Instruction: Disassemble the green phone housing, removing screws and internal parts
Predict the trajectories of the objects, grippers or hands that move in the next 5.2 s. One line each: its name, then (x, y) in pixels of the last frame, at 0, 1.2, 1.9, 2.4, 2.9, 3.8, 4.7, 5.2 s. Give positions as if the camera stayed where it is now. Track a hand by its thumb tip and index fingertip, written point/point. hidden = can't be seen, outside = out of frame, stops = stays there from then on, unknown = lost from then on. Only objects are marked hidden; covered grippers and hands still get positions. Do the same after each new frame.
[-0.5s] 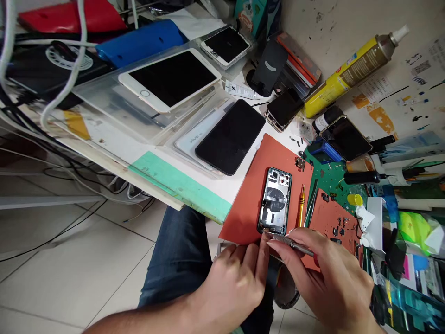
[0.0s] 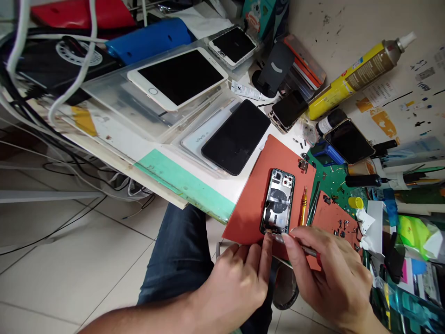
silver precision screwdriver with red cap: (295, 244) (295, 243) (295, 242) (296, 244) (297, 243) hidden (373, 304) (361, 289)
left hand: (252, 262)/(268, 238) (254, 260)/(269, 238) (252, 260)/(269, 236) (252, 260)/(269, 236) (253, 259)/(270, 235) (247, 251)/(270, 234) unknown

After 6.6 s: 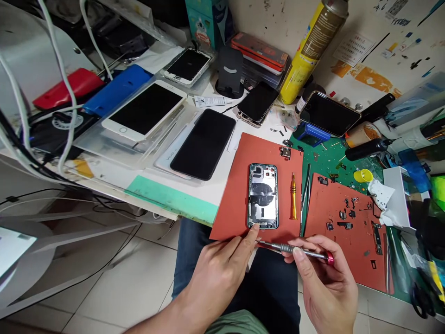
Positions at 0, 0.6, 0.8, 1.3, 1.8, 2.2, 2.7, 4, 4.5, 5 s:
silver precision screwdriver with red cap: (295, 250) (297, 249) (296, 246) (297, 244) (297, 246) (297, 245) (298, 242) (280, 237) (270, 239) (270, 238)
left hand: (245, 245)/(259, 225) (248, 245)/(260, 227) (249, 245)/(260, 226) (244, 246)/(259, 227) (242, 245)/(259, 227) (249, 247)/(259, 226) (263, 266)/(261, 232) (272, 266)/(266, 236) (276, 266)/(263, 263) (275, 267)/(263, 260)
right hand: (296, 255)/(307, 240) (299, 255)/(310, 240) (300, 248)/(307, 234) (297, 245)/(304, 231) (296, 246)/(303, 235) (298, 248)/(306, 235) (294, 249)/(299, 232) (278, 243)/(269, 228) (265, 240)/(253, 236) (262, 234)/(251, 236)

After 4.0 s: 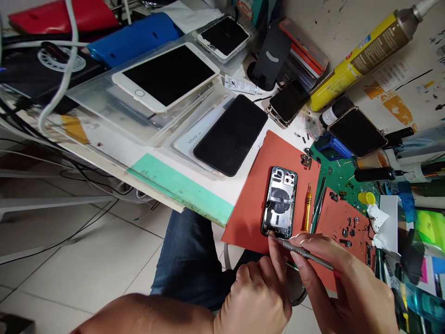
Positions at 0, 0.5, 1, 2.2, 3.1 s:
silver precision screwdriver with red cap: (308, 254) (302, 256) (306, 256) (300, 245) (328, 264)
left hand: (276, 275)/(275, 243) (281, 276)/(268, 271) (280, 277)/(268, 267) (263, 250)/(275, 241) (257, 245)/(274, 239)
right hand: (302, 259)/(297, 242) (292, 254)/(283, 250) (293, 249)/(283, 250) (281, 229)/(274, 242) (317, 254)/(308, 256)

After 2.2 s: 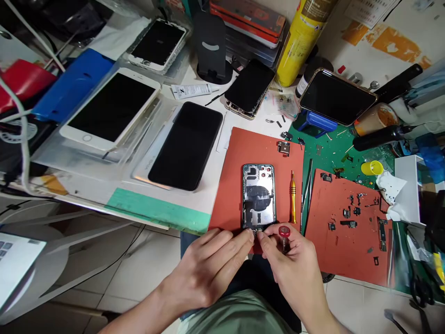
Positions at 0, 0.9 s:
silver precision screwdriver with red cap: (284, 240) (313, 257)
right hand: (260, 228)/(261, 240) (298, 249)/(294, 250)

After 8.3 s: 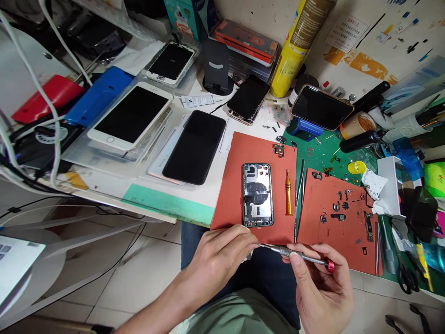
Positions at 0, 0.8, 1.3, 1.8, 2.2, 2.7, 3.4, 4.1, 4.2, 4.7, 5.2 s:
silver precision screwdriver with red cap: (296, 255) (297, 257) (296, 255) (298, 249) (290, 243) (287, 242) (277, 240) (271, 238) stops
left hand: (252, 243)/(258, 246) (252, 243)/(258, 246) (253, 247)/(256, 242) (240, 253)/(256, 239) (241, 251)/(256, 234) (241, 253)/(253, 236) (242, 254)/(252, 239) (239, 254)/(252, 238) stops
right hand: (293, 256)/(312, 248) (293, 256)/(312, 252) (294, 253)/(313, 248) (285, 252)/(301, 243) (281, 245)/(286, 237) (283, 241)/(281, 235) (270, 233)/(273, 238) (275, 237)/(268, 246) (275, 238)/(266, 244) (273, 235)/(266, 245) (273, 233)/(268, 248)

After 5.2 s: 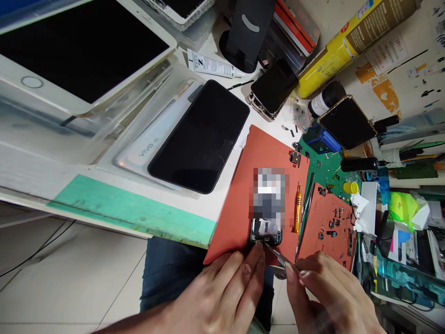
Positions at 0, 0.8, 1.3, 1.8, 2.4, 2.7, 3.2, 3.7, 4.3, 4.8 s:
silver precision screwdriver with red cap: (296, 271) (323, 283) (302, 276) (299, 276) (293, 281) (292, 284) (294, 286) (293, 286) stops
left hand: (246, 288)/(261, 265) (254, 309)/(263, 281) (250, 295)/(269, 261) (256, 292)/(268, 263) stops
right hand: (295, 264)/(295, 288) (310, 270)/(319, 274) (294, 267)/(300, 269) (287, 270)/(286, 275) (288, 281)/(277, 282) (285, 277)/(281, 286) (284, 272)/(279, 285) (287, 269)/(279, 282) (285, 269)/(280, 288) (284, 265)/(286, 296)

